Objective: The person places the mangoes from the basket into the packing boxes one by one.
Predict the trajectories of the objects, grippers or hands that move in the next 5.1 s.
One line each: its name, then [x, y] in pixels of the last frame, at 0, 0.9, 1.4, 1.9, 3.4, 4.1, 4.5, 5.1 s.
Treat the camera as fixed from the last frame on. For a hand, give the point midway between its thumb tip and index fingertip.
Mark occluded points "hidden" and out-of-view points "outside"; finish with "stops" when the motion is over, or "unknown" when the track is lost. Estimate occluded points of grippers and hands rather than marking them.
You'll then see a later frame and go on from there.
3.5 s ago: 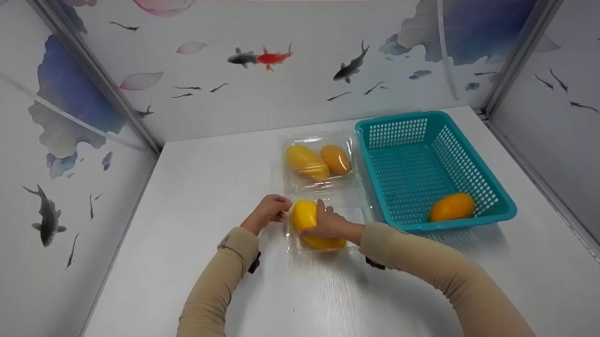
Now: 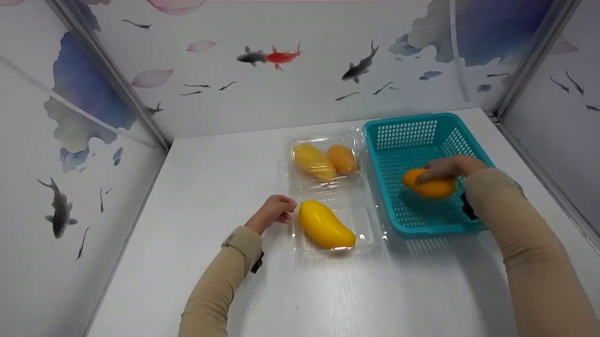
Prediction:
oval orange mango: hidden [361, 175] [349, 205] [347, 218] [341, 219] stops
clear plastic clamshell box: [337, 227] [337, 227] [336, 227] [330, 227] [325, 227] stops
left hand: [301, 206] [300, 207] [300, 207] [297, 206] [288, 208] [282, 204] [281, 213] [286, 247]

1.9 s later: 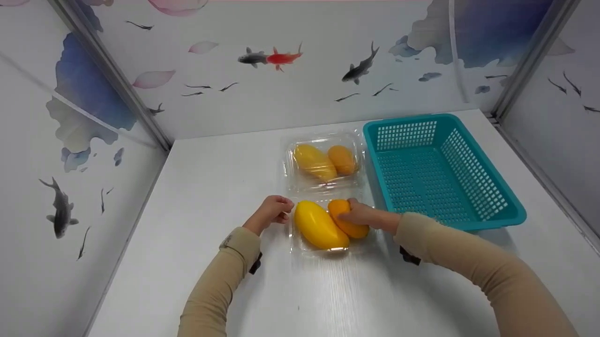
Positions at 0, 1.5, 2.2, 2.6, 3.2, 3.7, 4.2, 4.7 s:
long yellow mango: [319, 227] [319, 227] [319, 227] [319, 227] [319, 227] [319, 227] [318, 216] [319, 208]
oval orange mango: [348, 218] [342, 219] [342, 219] [342, 219] [342, 219] [342, 219] [346, 207] [346, 202]
clear plastic clamshell box: [331, 227] [326, 227] [326, 226] [326, 226] [326, 225] [326, 224] [330, 214] [331, 208]
left hand: [298, 206] [289, 208] [283, 204] [282, 213] [287, 247] [292, 249] [298, 234] [300, 227]
right hand: [348, 209] [361, 156] [370, 170] [370, 198] [373, 232] [370, 235] [374, 223] [376, 218]

